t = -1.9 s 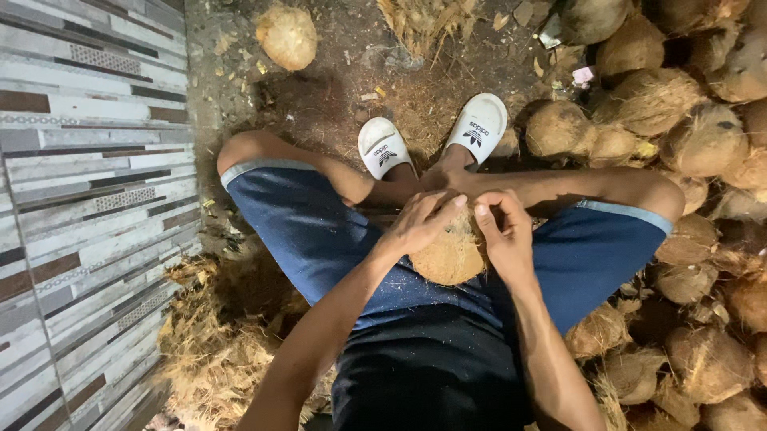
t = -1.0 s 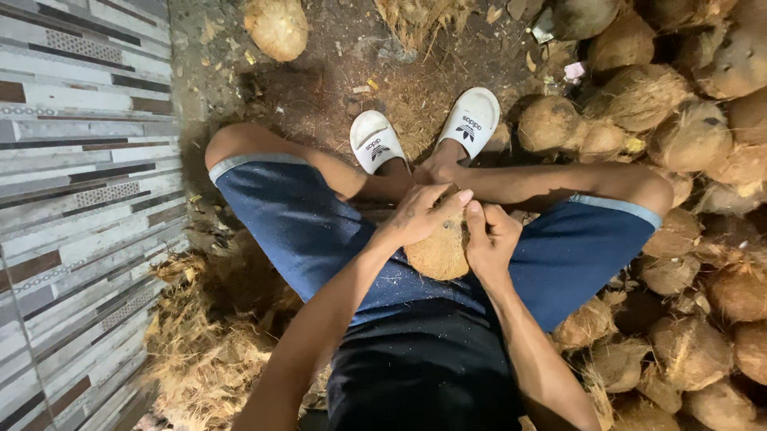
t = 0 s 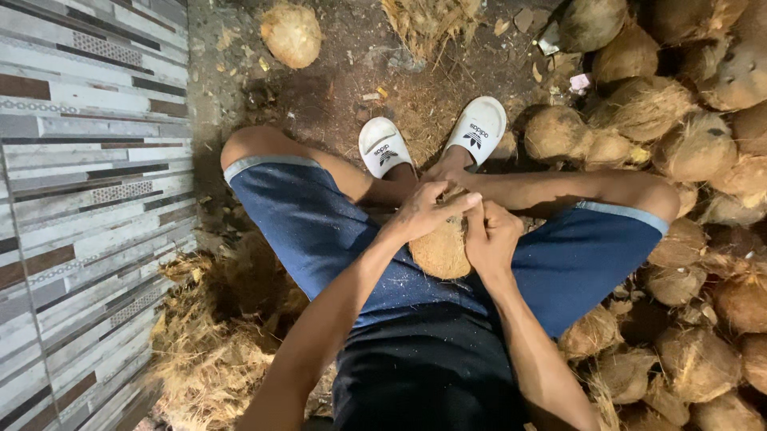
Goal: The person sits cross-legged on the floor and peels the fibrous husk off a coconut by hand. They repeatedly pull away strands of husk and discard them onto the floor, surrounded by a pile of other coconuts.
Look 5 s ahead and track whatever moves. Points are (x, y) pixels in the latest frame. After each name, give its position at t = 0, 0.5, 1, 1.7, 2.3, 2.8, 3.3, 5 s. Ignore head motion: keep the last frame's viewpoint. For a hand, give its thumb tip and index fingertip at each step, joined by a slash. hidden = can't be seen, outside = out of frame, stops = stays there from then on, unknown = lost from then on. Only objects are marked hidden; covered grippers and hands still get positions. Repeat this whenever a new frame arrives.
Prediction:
partly husked tan coconut: (442, 241) (443, 240) (444, 236) (447, 235) (446, 240) (448, 238) (450, 229) (438, 216)
tuft of brown husk fibers: hidden hidden hidden (533, 198) (497, 182) (478, 137) (456, 107) (443, 65)
left hand: (472, 196)/(461, 193) (461, 189)/(455, 191) (466, 192)/(457, 193) (464, 209)/(461, 195) (461, 220)/(457, 207) (463, 213)/(455, 204) (465, 213)/(464, 201) (458, 215)/(466, 209)
right hand: (476, 198)/(477, 231) (472, 195)/(485, 226) (480, 194)/(485, 225) (529, 172)/(530, 204) (476, 165)/(477, 180) (453, 139)/(470, 127) (438, 108)/(444, 105) (438, 67)/(444, 55)

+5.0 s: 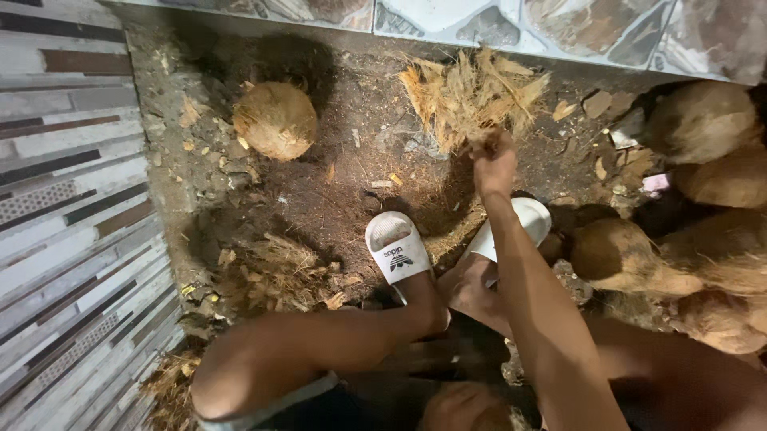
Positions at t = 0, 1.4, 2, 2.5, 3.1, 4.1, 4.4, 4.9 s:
partly husked tan coconut: (467, 413) outside outside outside outside outside outside outside
left hand: (493, 422)/(504, 406) outside outside/(514, 429) outside/(497, 410) outside outside outside outside
right hand: (476, 145)/(485, 132) outside outside outside outside outside outside outside

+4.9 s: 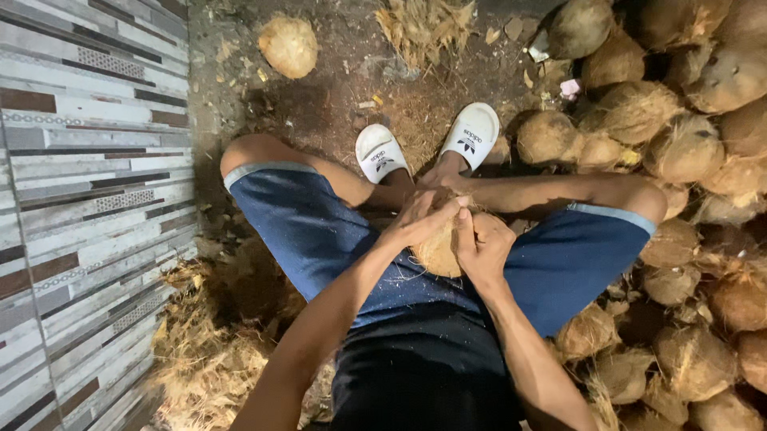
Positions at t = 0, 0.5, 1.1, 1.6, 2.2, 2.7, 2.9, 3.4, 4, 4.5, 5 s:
partly husked tan coconut: (442, 242) (444, 244) (443, 236) (443, 239) (448, 236) (449, 229) (451, 228) (455, 219) (441, 219) (441, 226) (453, 220)
tuft of brown husk fibers: hidden (468, 216) (481, 232) (467, 211) (549, 201) (470, 143) (456, 135) (444, 95) (439, 42) (433, 43) hidden
left hand: (465, 198)/(452, 216) (467, 202)/(452, 204) (461, 201)/(438, 192) (458, 210)/(453, 207) (446, 194)/(446, 211) (462, 197)/(460, 188) (467, 197)/(461, 199) (470, 192)/(467, 195) (463, 207)/(464, 212) (460, 221)/(464, 217) (470, 197)/(468, 198)
right hand: (464, 208)/(471, 244) (455, 209)/(478, 236) (473, 215)/(476, 252) (457, 206)/(473, 231) (530, 177)/(530, 219) (451, 136)/(461, 154) (445, 130)/(450, 138) (431, 95)/(435, 97) (433, 48)/(439, 33) (433, 40)/(428, 35) (428, 65)/(429, 67)

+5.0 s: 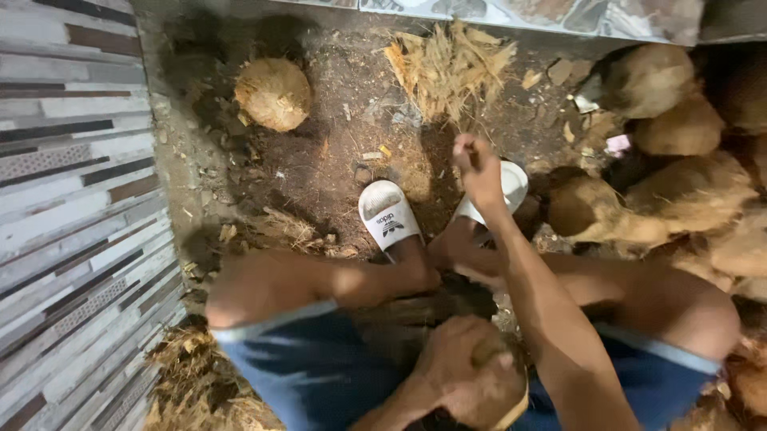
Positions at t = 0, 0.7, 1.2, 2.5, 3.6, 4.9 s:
partly husked tan coconut: (483, 381) (479, 396) outside (476, 426) stops
left hand: (506, 359)/(501, 341) (480, 353)/(484, 347) (495, 374)/(487, 368) (500, 400)/(485, 371) (511, 386)/(487, 385) (494, 391)/(476, 376)
right hand: (457, 150)/(456, 149) (528, 367)/(519, 359) (506, 411)/(515, 411) (505, 390)/(514, 412) (517, 392)/(517, 416) (520, 404)/(526, 428)

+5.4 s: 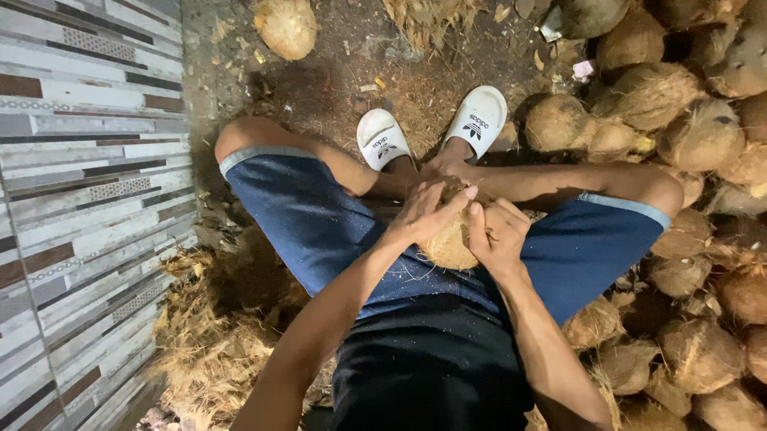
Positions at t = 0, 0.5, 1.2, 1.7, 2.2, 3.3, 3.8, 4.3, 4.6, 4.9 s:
partly husked tan coconut: (451, 231) (448, 229) (456, 226) (454, 232) (457, 217) hidden hidden (447, 195) (461, 215) (456, 226)
tuft of brown husk fibers: hidden hidden (564, 224) (488, 159) (463, 112) outside outside hidden hidden hidden
left hand: (475, 186)/(460, 206) (462, 196)/(462, 188) (467, 189)/(453, 198) (479, 214)/(470, 191) (477, 208)/(470, 183) unknown
right hand: (476, 202)/(486, 237) (449, 205)/(477, 224) (570, 214)/(547, 245) (486, 147)/(487, 165) (458, 115)/(453, 110) outside outside (463, 42)/(464, 33) (472, 74)/(468, 74) (489, 207)/(483, 183)

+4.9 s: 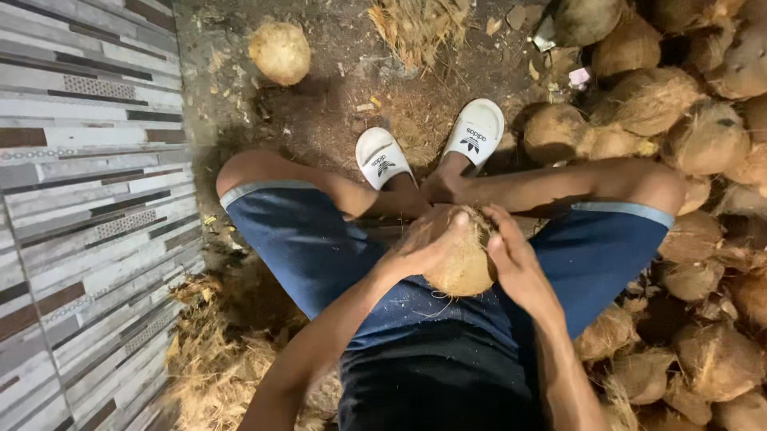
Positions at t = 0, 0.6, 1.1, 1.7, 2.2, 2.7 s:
left hand: (467, 210)/(472, 215) (470, 222)/(465, 229) (460, 200)/(465, 222) (484, 220)/(479, 210) (470, 208)/(467, 221) (477, 220)/(468, 213)
right hand: (493, 235)/(486, 209) (465, 253)/(475, 215) (466, 232)/(474, 221) (485, 230)/(487, 234) (479, 222)/(478, 230) (457, 238)/(485, 239)

